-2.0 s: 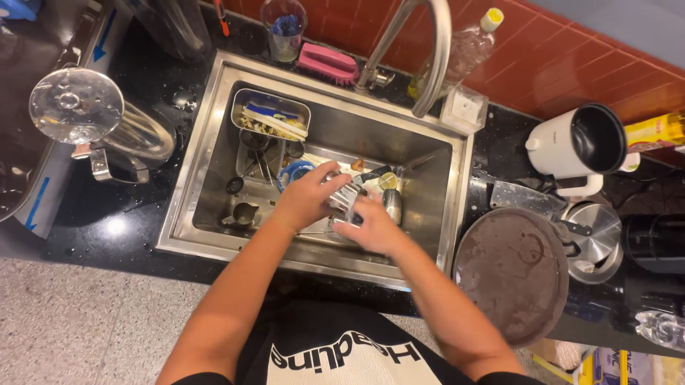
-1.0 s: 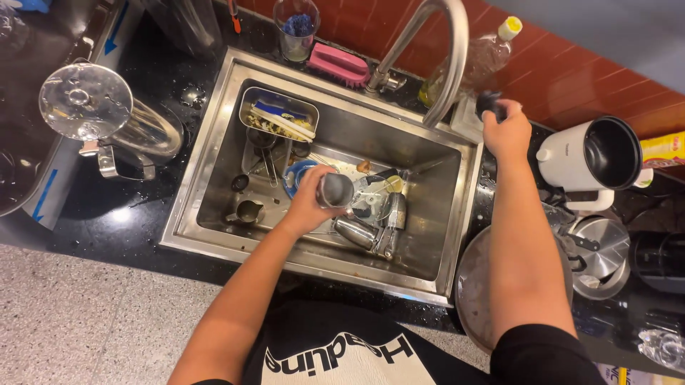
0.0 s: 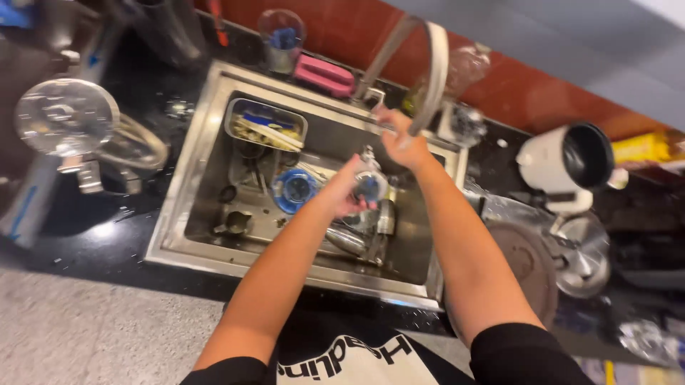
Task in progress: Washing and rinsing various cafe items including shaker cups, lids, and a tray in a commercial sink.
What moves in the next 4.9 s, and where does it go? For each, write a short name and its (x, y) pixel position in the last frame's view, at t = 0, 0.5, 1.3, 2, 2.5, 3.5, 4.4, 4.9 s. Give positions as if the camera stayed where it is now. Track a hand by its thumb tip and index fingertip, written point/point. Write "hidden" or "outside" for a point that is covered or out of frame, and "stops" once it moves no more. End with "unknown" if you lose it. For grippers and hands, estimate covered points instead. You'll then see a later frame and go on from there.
steel cup with wire handle: (368, 186) (391, 184) (392, 181) (386, 186) (364, 169) (393, 155) (372, 173) (369, 178)
left hand: (361, 158)/(378, 184) (366, 155)/(379, 186) (380, 211)/(386, 153) (373, 154)/(377, 165) (359, 164)/(358, 176) (406, 158)/(395, 140) (364, 147)/(372, 165) (358, 158)/(364, 164)
right hand: (387, 133)/(385, 119) (410, 170)/(391, 169) (387, 183)/(402, 165) (384, 201)/(396, 170) (357, 183)/(365, 169) (397, 183)/(414, 143) (370, 200)/(373, 197) (363, 199)/(380, 198)

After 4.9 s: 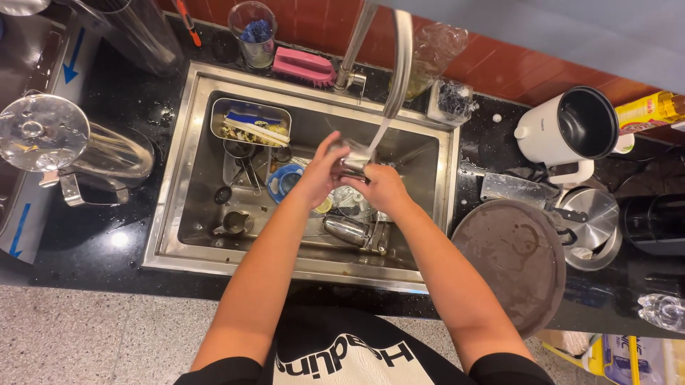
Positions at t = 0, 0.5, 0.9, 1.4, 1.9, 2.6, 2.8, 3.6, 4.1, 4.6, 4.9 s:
left hand: (337, 142)/(345, 148) (343, 148)/(344, 143) (330, 143)/(352, 159) (346, 148)/(354, 151) (350, 156)/(365, 169) (340, 142)/(360, 144) (344, 145)/(365, 161) (330, 140)/(351, 138) (349, 150)/(363, 152) (337, 142)/(351, 148) (341, 150)/(348, 143)
right hand: (348, 184)/(366, 181) (350, 193)/(356, 174) (346, 187)/(355, 172) (360, 185)/(362, 168) (371, 201)/(368, 179) (358, 184)/(369, 169) (361, 187)/(365, 166) (358, 183)/(353, 164) (361, 185)/(358, 169) (360, 189)/(360, 171) (356, 178)/(352, 164)

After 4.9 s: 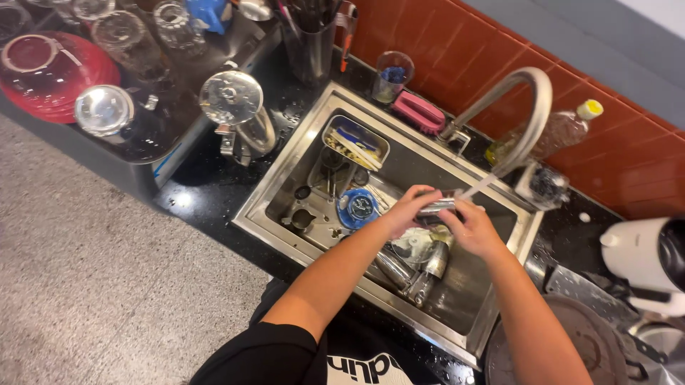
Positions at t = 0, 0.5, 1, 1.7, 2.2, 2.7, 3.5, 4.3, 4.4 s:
steel cup with wire handle: (437, 211) (438, 203) (440, 217) (296, 142) (172, 77) (161, 63) (174, 76) stops
steel cup with wire handle: (301, 219) (301, 219) (301, 219) (301, 219) (301, 219) (299, 204) (426, 223) (444, 223) (440, 213)
left hand: (429, 193)/(432, 190) (440, 206)/(433, 189) (432, 236)/(465, 220) (300, 175)/(293, 112) (183, 101)/(159, 53) (187, 94)/(166, 54) (374, 242)/(370, 225) (436, 229)/(458, 214) (433, 219)/(451, 213)
right hand: (436, 220)/(436, 207) (442, 210)/(438, 204) (448, 228)/(437, 223) (393, 245)/(393, 237) (379, 237)/(378, 231) (314, 215)/(304, 202) (415, 229)/(420, 229) (447, 223)/(442, 219) (457, 204)/(455, 201)

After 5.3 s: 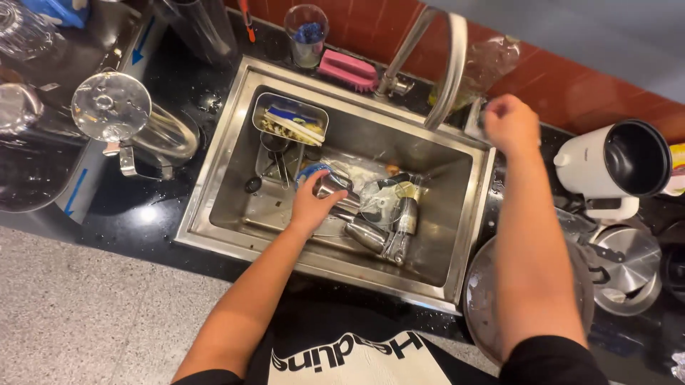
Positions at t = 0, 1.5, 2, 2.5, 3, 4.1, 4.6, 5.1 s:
steel cup with wire handle: (337, 190) (351, 200) (354, 192) (353, 200) (355, 196) (357, 189) (348, 197) (338, 192)
dark soapy scouring sponge: (489, 118) (523, 99) (378, 187) (371, 212) (370, 219) (371, 186) (360, 201) (411, 167)
left hand: (345, 193)/(328, 169) (341, 190)/(337, 188) (334, 178)/(346, 183) (352, 188)/(350, 182) (356, 203)/(353, 168) (350, 182)/(352, 172) (343, 175)/(335, 175) (324, 162)/(344, 170)
right hand: (481, 107)/(485, 102) (507, 102)/(513, 95) (382, 203)/(381, 184) (358, 238)/(356, 214) (368, 232)/(356, 195) (375, 178)/(371, 165) (367, 198)/(364, 184) (408, 173)/(422, 161)

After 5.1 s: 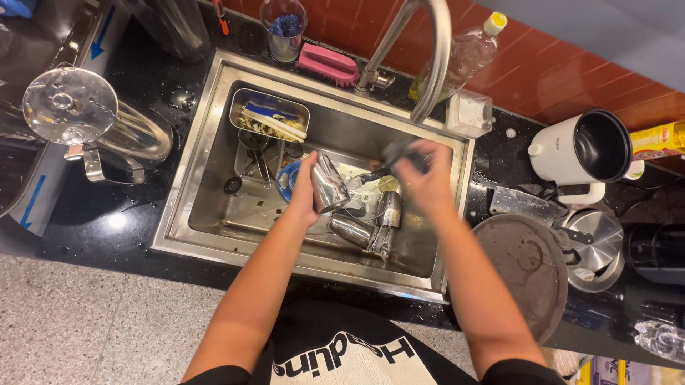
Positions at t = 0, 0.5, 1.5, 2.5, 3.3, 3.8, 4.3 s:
steel cup with wire handle: (327, 183) (350, 193) (376, 158) (374, 167) (369, 169) (370, 176) (361, 196)
dark soapy scouring sponge: (404, 156) (478, 109) stops
left hand: (314, 153)/(334, 161) (328, 160)/(355, 177) (372, 151)/(365, 151) (359, 167)/(353, 151) (366, 172)/(355, 157) (367, 174)/(356, 159) (366, 181)/(354, 178)
right hand: (401, 162)/(414, 149) (427, 88)/(434, 72) (391, 177)/(386, 161) (357, 183)/(375, 156) (359, 180)/(378, 154) (357, 189)/(373, 162) (362, 180)/(356, 184)

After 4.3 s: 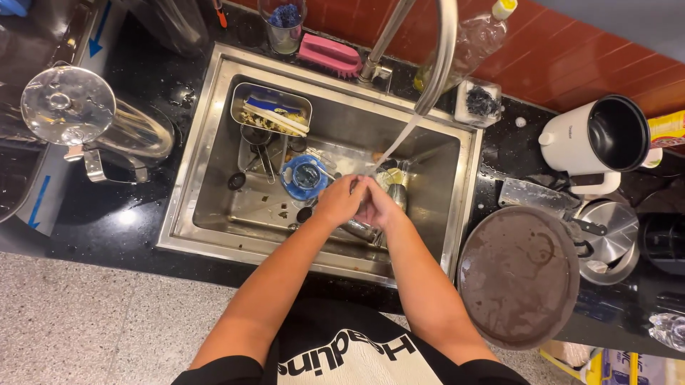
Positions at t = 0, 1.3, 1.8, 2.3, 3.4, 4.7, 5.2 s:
steel cup with wire handle: (362, 196) (373, 171) (369, 174) (369, 174) (359, 175) (385, 159) (291, 150)
left hand: (366, 181)/(354, 177) (363, 206)/(352, 165) (365, 204)/(346, 157) (366, 208)/(348, 158) (335, 151)/(347, 164) (389, 157)/(366, 139) (301, 177)/(282, 128)
right hand: (362, 179)/(357, 182) (359, 187)/(376, 160) (357, 190)/(373, 159) (358, 187)/(374, 157) (356, 199)/(372, 183) (411, 165)/(408, 152) (370, 215)/(365, 215)

